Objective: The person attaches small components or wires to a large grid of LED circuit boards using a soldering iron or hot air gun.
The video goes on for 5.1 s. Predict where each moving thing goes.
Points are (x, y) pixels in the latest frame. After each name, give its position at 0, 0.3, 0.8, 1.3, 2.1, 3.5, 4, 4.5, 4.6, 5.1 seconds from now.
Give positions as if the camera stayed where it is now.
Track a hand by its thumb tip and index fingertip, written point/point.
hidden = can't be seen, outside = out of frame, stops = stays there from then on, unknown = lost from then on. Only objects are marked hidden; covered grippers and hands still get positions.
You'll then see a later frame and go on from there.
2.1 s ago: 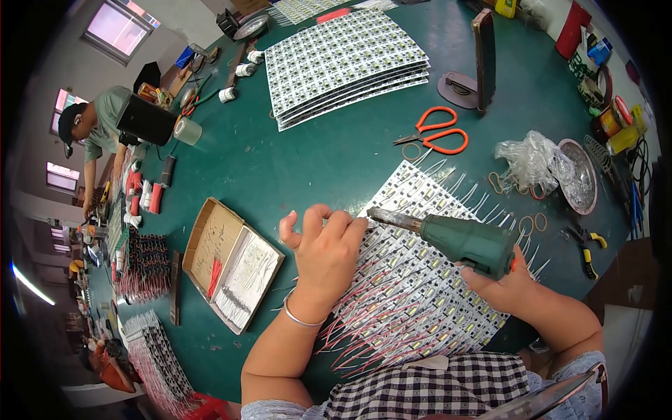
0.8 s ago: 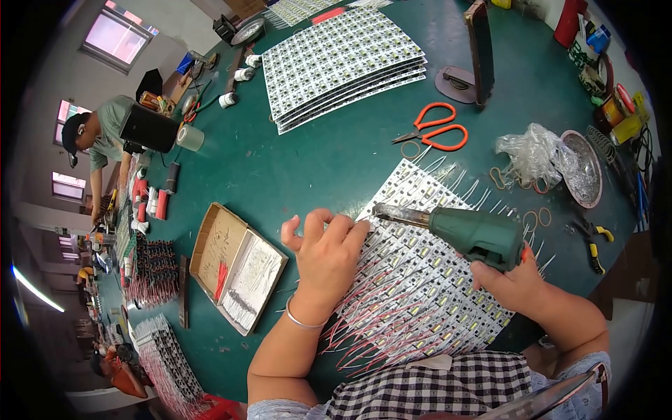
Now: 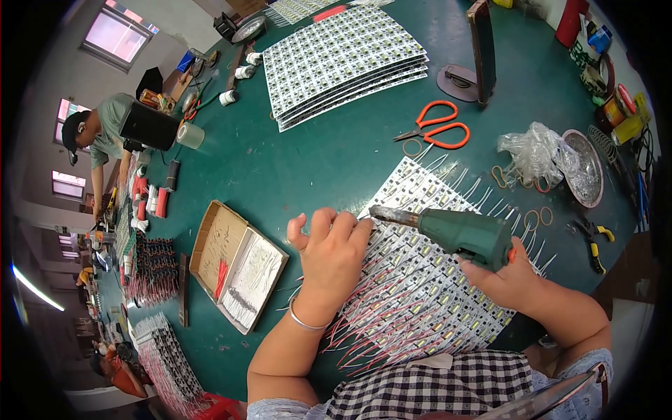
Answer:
green soldering gun: (453, 231) (479, 217) (488, 220) (489, 245) (461, 255) (488, 266) (478, 267) (489, 263) (495, 259) (520, 255)
bunch of short white wires: hidden hidden hidden (383, 232) hidden (394, 240) hidden hidden hidden (397, 265)
left hand: (355, 232)/(366, 224) (354, 232)/(366, 224) (350, 236)/(361, 228) (365, 242)/(374, 234) (365, 241)/(373, 235) (374, 252)/(385, 244) (372, 250)/(384, 242) (373, 247)/(385, 241) (373, 247)/(385, 241) (371, 273)/(382, 262)
right hand: (461, 275)/(457, 252) (481, 267)/(478, 244) (497, 262)/(486, 231) (490, 290)/(488, 264) (470, 295)/(466, 258) (487, 305)/(491, 267) (480, 308)/(482, 269) (485, 306)/(485, 274) (490, 303)/(491, 273) (515, 296)/(508, 268)

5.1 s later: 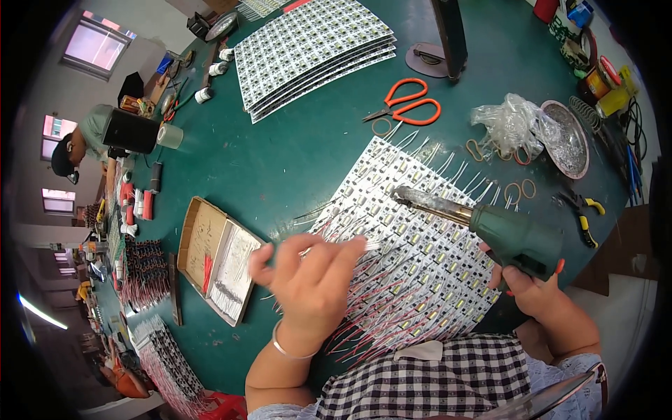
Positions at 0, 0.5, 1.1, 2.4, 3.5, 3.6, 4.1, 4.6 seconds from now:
green soldering gun: (502, 230) (479, 256) (468, 259) (473, 258) (567, 248) (611, 247) (600, 220) (512, 274)
bunch of short white wires: (370, 246) (381, 234) hidden (382, 232) hidden hidden (356, 256) (393, 241)
left hand: (344, 255)/(354, 243) (363, 244)/(371, 235) (365, 242)/(366, 246) (364, 246)/(371, 235) (356, 244)/(364, 235) (350, 243)/(356, 234) (333, 257)/(340, 250) (374, 256)/(382, 244)
right hand: (499, 273)/(491, 244) (482, 295)/(477, 272) (473, 297)/(472, 266) (478, 297)/(475, 269) (552, 282)/(554, 248) (594, 272)/(599, 235) (592, 252)/(590, 219) (507, 315)/(496, 275)

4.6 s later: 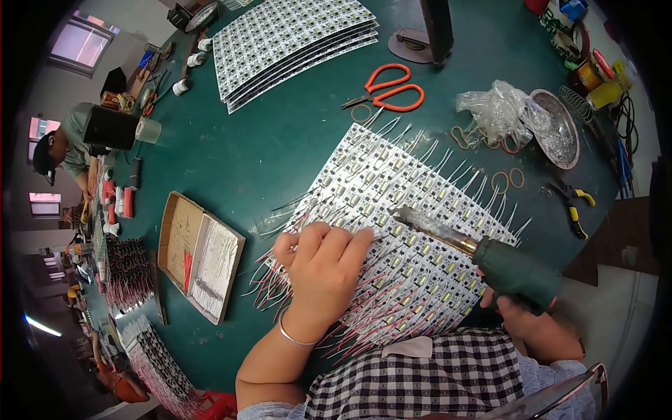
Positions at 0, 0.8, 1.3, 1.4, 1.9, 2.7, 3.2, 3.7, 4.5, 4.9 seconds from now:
green soldering gun: (502, 266) (474, 270) (484, 273) (489, 269) (477, 270) (501, 266) (495, 280) (484, 283) (522, 287) (499, 298)
bunch of short white wires: (375, 232) hidden hidden hidden hidden hidden (390, 243) (391, 249) (392, 260) (403, 252)
left hand: (355, 248)/(364, 235) (362, 247)/(369, 237) (360, 249)/(367, 236) (360, 248)/(367, 235) (360, 246)/(369, 236) (359, 246)/(366, 237) (371, 256)/(382, 246) (372, 256)/(381, 242) (366, 272)/(376, 258) (384, 265)/(395, 256)
right hand: (498, 308)/(485, 267) (472, 303)/(467, 277) (473, 302)/(468, 274) (481, 300)/(473, 262) (473, 302)/(468, 272) (491, 306)/(487, 267) (486, 315)/(483, 289) (480, 307)/(476, 283) (509, 316)/(502, 295) (489, 328)/(491, 299)

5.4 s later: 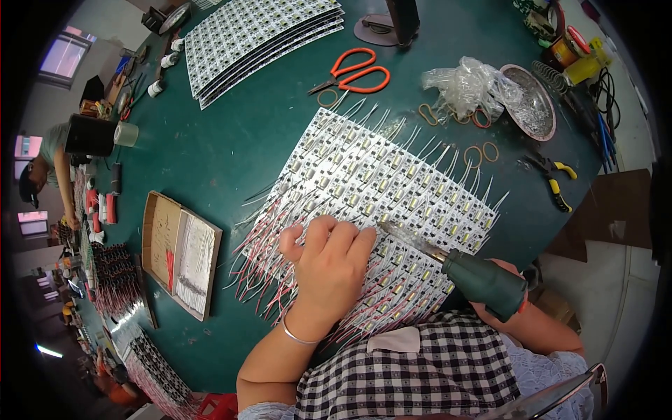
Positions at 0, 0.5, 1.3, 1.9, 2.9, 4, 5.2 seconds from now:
green soldering gun: (472, 276) (495, 279) (490, 287) (497, 287) (485, 282) (489, 280) (592, 238)
left hand: (359, 245)/(367, 233) (359, 246)/(367, 234) (371, 254)/(384, 243) (372, 253)/(380, 243) stops
right hand: (470, 292)/(458, 273) (484, 297)/(478, 272) (479, 312)/(476, 284) (484, 302)/(478, 280) (477, 308)/(479, 284) (478, 309)/(479, 278) (571, 265)/(570, 225)

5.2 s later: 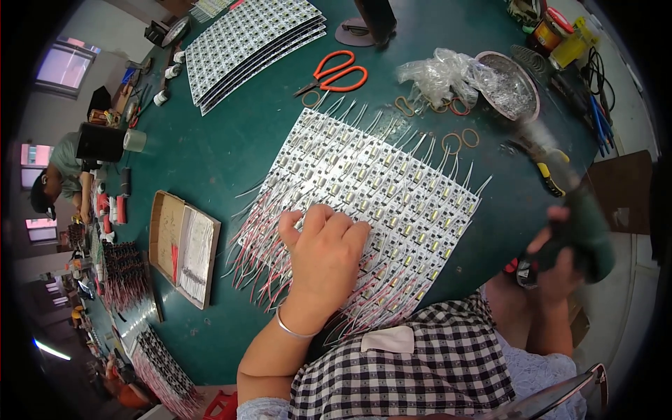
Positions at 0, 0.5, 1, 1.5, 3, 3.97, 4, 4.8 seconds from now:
green soldering gun: (585, 218) (584, 218) (512, 262) (495, 263) (508, 272) (503, 272) (508, 272) (523, 268)
bunch of short white wires: hidden hidden (386, 235) hidden hidden hidden hidden (403, 260)
left hand: (353, 238)/(361, 233) (292, 255)/(301, 249) (367, 252)/(376, 239) (369, 250)/(377, 239) (381, 259)/(392, 246) (379, 254)/(385, 256) (379, 254)/(384, 255) (382, 272)/(392, 263)
right hand: (562, 248)/(560, 207) (572, 251)/(557, 216) (500, 285)/(492, 268) (482, 290)/(483, 261) (497, 291)/(488, 275) (490, 289)/(487, 275) (491, 289)/(488, 275) (514, 286)/(502, 272)

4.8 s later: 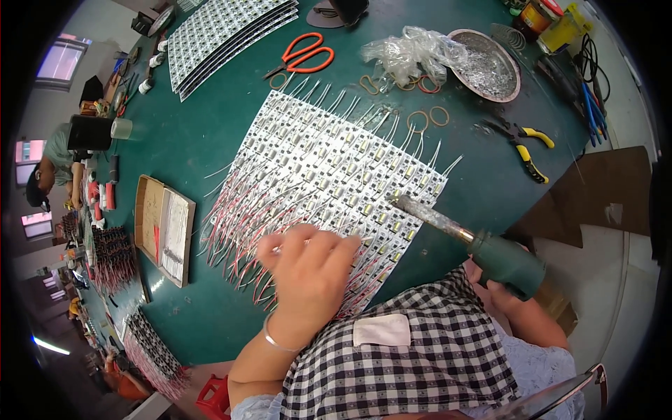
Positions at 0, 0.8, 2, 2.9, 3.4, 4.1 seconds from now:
green soldering gun: (497, 256) (475, 270) (479, 271) (493, 279) (482, 279) (495, 278)
left hand: (341, 252)/(351, 244) (361, 245)/(368, 237) (363, 243)/(367, 239) (367, 253)/(375, 248) (374, 253)/(381, 247) (374, 255)/(379, 251)
right hand: (485, 275)/(474, 259) (463, 285)/(459, 268) (467, 285)/(463, 271) (483, 296)/(476, 279) (471, 299)/(472, 278) (479, 295)/(476, 273)

